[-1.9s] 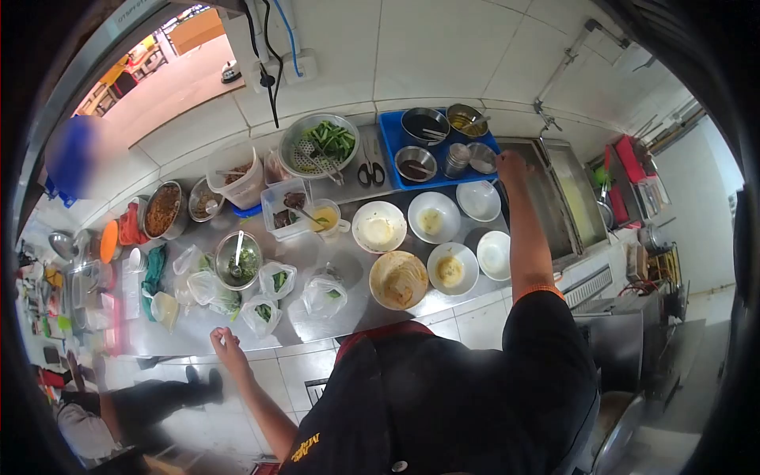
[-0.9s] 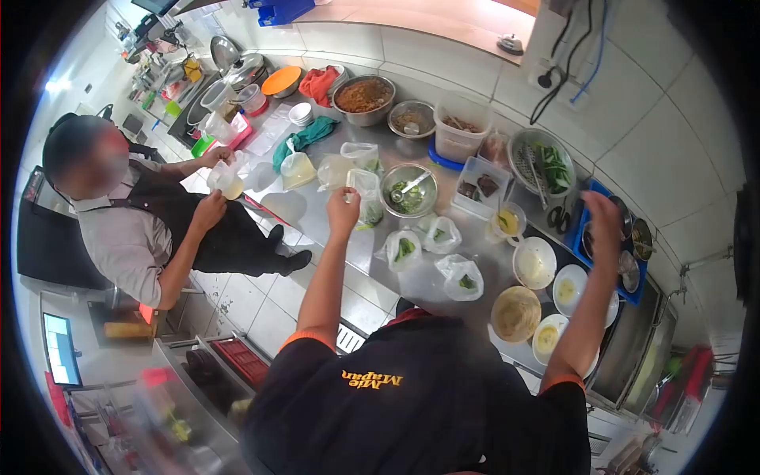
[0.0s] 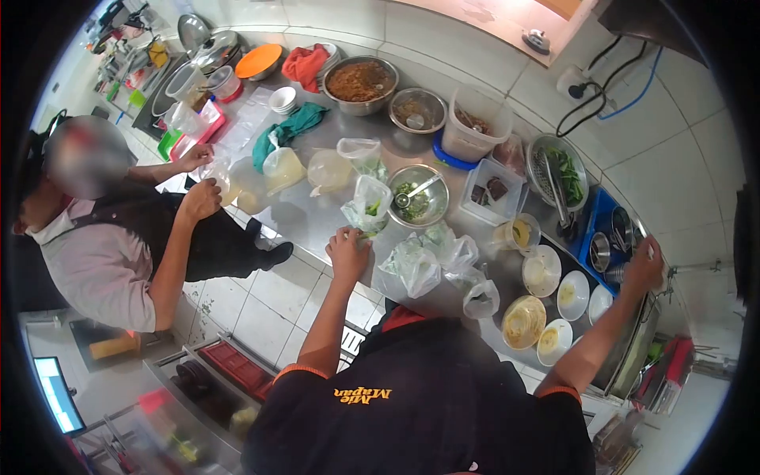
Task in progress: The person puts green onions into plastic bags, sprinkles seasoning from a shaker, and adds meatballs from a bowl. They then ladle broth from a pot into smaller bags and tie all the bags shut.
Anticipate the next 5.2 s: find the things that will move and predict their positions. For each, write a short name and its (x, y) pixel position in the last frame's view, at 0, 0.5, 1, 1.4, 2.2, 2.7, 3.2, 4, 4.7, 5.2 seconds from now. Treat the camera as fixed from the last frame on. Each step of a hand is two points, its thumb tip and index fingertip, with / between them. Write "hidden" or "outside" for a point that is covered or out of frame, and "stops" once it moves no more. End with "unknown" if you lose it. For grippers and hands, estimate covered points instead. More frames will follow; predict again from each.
metal tongs: (557, 192) (557, 192) (557, 192) (557, 192) (557, 192) (557, 192) (557, 192) (557, 192) (552, 175) (575, 177)
small metal spoon: hidden (638, 288) (619, 280) (620, 278) (508, 148) hidden hidden hidden hidden hidden
plastic bag of greens in a cup: (361, 156) (361, 156) (361, 156) (361, 156) (383, 160) (378, 164) (364, 122) (372, 119) (378, 154) (384, 172)
left hand: (365, 243)/(360, 235) (379, 206)/(375, 203) (362, 210)/(362, 206) (361, 177)/(360, 169) (372, 168)/(382, 147) (371, 173)/(379, 148) (346, 122)/(354, 92) (355, 118)/(374, 97) (363, 157)/(382, 129) (365, 172)/(378, 147)
right hand: (645, 240)/(649, 239) (644, 297)/(646, 297) (624, 290)/(625, 293) (628, 290)/(625, 291) (534, 145)/(525, 147) (436, 153)/(439, 156) (652, 293)/(655, 295) (496, 193)/(501, 189) (560, 188)/(574, 182) (579, 192)/(578, 190)

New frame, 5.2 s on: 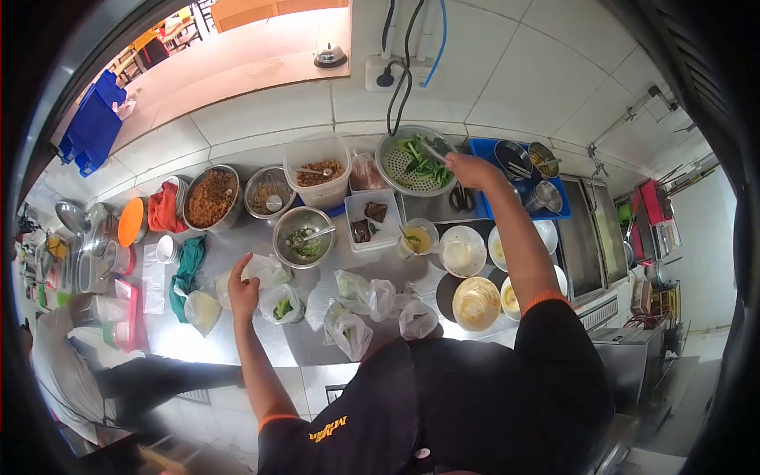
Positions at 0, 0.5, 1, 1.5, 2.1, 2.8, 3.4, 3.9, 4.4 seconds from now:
steel seasoning shaker: hidden hidden hidden hidden hidden (545, 196) (562, 207) (403, 308) (293, 257)
metal tongs: (437, 152) (428, 142) (439, 160) (289, 283) (396, 202) (442, 184) (442, 184) (442, 184) hidden
plastic bag of greens in a cup: (268, 273) (267, 279) (269, 273) (264, 270) (280, 274) (265, 275) (336, 287) (357, 302) (274, 258)
left hand: (254, 284)/(251, 256) (257, 294)/(249, 266) (261, 288)/(251, 261) (268, 283)/(257, 255) (269, 291)/(266, 257) (267, 298)/(241, 258) (353, 318)/(321, 275) (370, 328)/(373, 279) (266, 284)/(263, 243)
right hand: (447, 165)/(446, 163) (439, 157)/(446, 152) (462, 180)/(452, 185) (312, 295)/(315, 289) (417, 219)/(429, 227) (542, 201)/(564, 188) (558, 210)/(571, 192) (407, 315)/(380, 289) (279, 271)/(280, 220)

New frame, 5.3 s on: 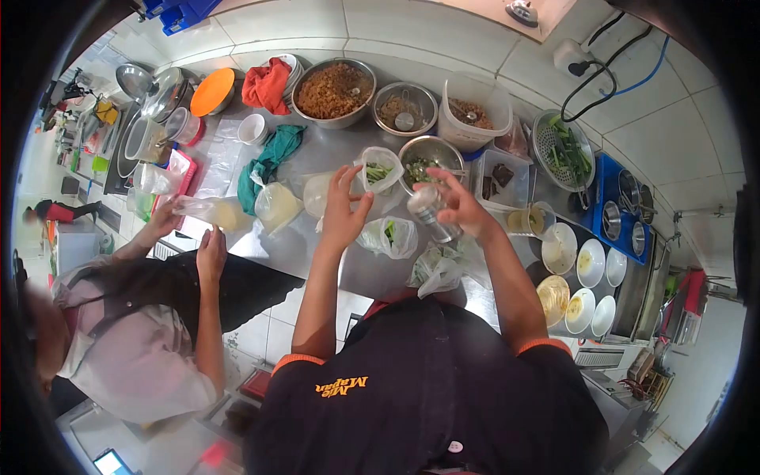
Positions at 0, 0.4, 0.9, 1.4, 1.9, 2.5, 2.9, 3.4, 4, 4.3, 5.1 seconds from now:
steel seasoning shaker: (433, 214) (419, 248) (412, 247) (425, 250) (494, 305) (467, 308) (468, 307) (471, 292) (501, 312) (556, 292) (501, 274)
plastic bag of greens in a cup: (435, 271) hidden hidden hidden (449, 282) (443, 281) (448, 279) (449, 275) (452, 285) stops
left hand: (368, 196)/(362, 169) (389, 248)/(393, 227) (389, 257)/(400, 224) (385, 255)/(392, 227) (451, 293)/(450, 273) (456, 292)/(450, 287) (460, 280)/(452, 286) (456, 290)/(453, 287) (441, 275)/(435, 264) (519, 280)/(519, 265) (488, 258)/(508, 251)
right hand: (441, 219)/(429, 171) (421, 257)/(406, 212) (395, 241)/(410, 194) (428, 267)/(424, 199) (502, 323)/(492, 253) (467, 323)/(466, 263) (466, 320)/(464, 266) (454, 288)/(482, 249) (508, 331)/(515, 256) (564, 313)/(567, 251) (505, 275)/(497, 226)

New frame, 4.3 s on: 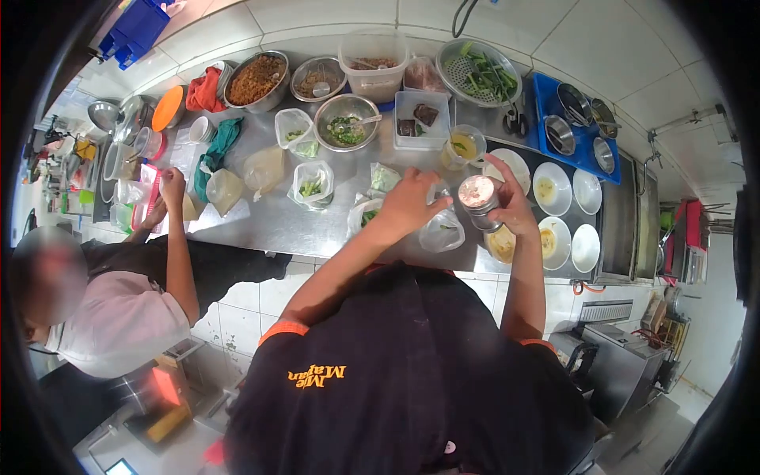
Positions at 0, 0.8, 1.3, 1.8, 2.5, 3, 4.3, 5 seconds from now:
steel seasoning shaker: (481, 201) (418, 201) (415, 196) (424, 204) (476, 249) (491, 251) (468, 235) (567, 239)
plastic bag of greens in a cup: (392, 182) (403, 178) (421, 170) (410, 180) (402, 192) stops
plastic bag of greens in a cup: (442, 229) (442, 229) (442, 229) (442, 229) (436, 236) (433, 231) (439, 227) (456, 220)
left hand: (438, 199)/(434, 183) (392, 179)/(413, 168) (394, 187)/(404, 181) (397, 193)/(411, 179) (423, 235)/(435, 224) (443, 222)/(456, 213) (443, 223)/(462, 207) (462, 223)/(479, 201)
right hand: (492, 220)/(487, 157) (422, 197)/(408, 153) (423, 203)/(421, 158) (409, 196)/(430, 161) (474, 265)/(476, 202) (482, 262)/(490, 220) (457, 238)/(494, 194) (565, 254)/(559, 196)

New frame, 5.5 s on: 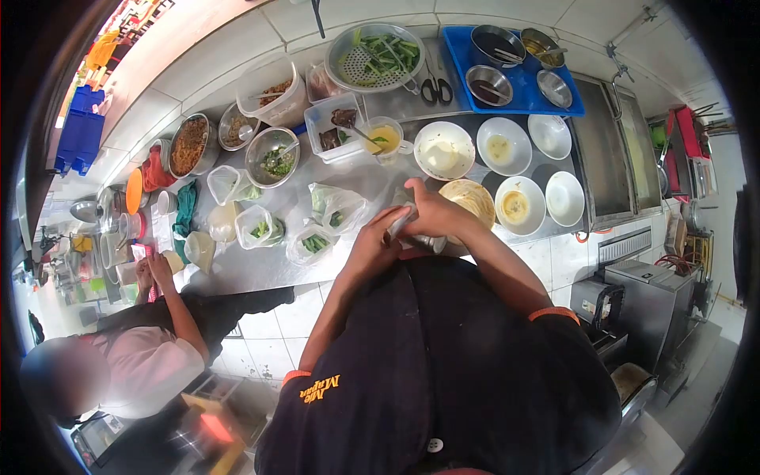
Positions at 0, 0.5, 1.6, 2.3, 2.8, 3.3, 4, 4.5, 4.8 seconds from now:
steel seasoning shaker: (422, 233) (420, 234) (560, 102) (536, 91) (510, 91) stops
plastic bag of greens in a cup: (398, 220) (396, 220) (397, 191) stops
left hand: (393, 243)/(408, 208) (387, 236)/(402, 204) (355, 227)/(358, 208) (279, 288)/(281, 296) (252, 282)/(254, 283) (244, 320)/(251, 330) (233, 339)/(243, 347) (216, 332)/(225, 336) (208, 321)/(215, 324)
right hand: (405, 233)/(416, 183) (409, 234)/(423, 185) (545, 109)/(588, 102) (531, 86)/(552, 86) (360, 224)/(360, 213) (186, 188)/(197, 184) (128, 215)/(133, 207) (138, 196)/(143, 196) (136, 195)/(138, 195)

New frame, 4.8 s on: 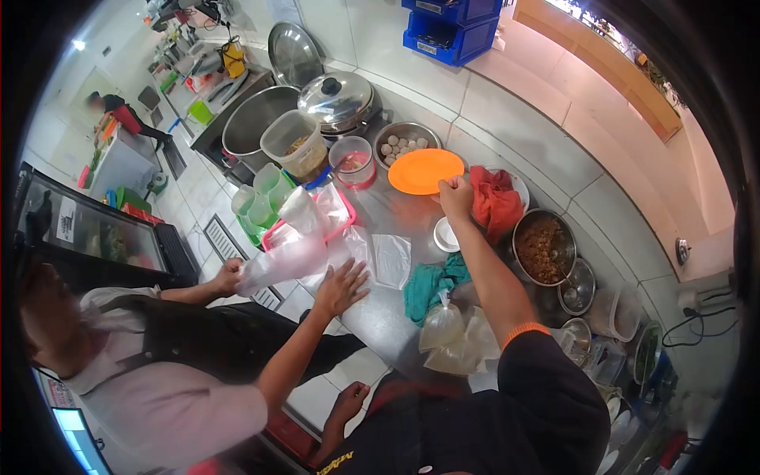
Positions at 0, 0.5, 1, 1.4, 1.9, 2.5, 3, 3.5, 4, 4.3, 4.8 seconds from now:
orange plastic plate: (425, 171) (390, 200) (395, 198) (392, 213) stops
steel bowl of meatballs: (405, 146) (405, 146) (405, 146) (407, 150) (443, 201) (532, 446) (500, 452) (497, 458) (495, 456) (493, 441) (500, 441)
handful of meatballs: hidden hidden hidden hidden hidden hidden hidden hidden (511, 455) (583, 452) (573, 425)
left hand: (368, 387)/(367, 391) (361, 380)/(361, 386) (358, 386)/(358, 391) (352, 402)/(351, 407) (367, 381)/(373, 377) (475, 419)/(487, 407) (463, 456)/(467, 437) (459, 464)/(462, 457) (458, 461)/(462, 453) (458, 449)/(461, 441) (464, 446)/(468, 439)
right hand: (441, 180)/(447, 188) (409, 210)/(419, 214) (400, 219)/(406, 222) (416, 163)/(419, 176) (466, 232)/(463, 232) (538, 447)/(551, 442) (492, 446)/(490, 439) (487, 446)/(493, 432) (507, 468)/(504, 463) (575, 456)/(575, 451) (573, 428)/(580, 422)

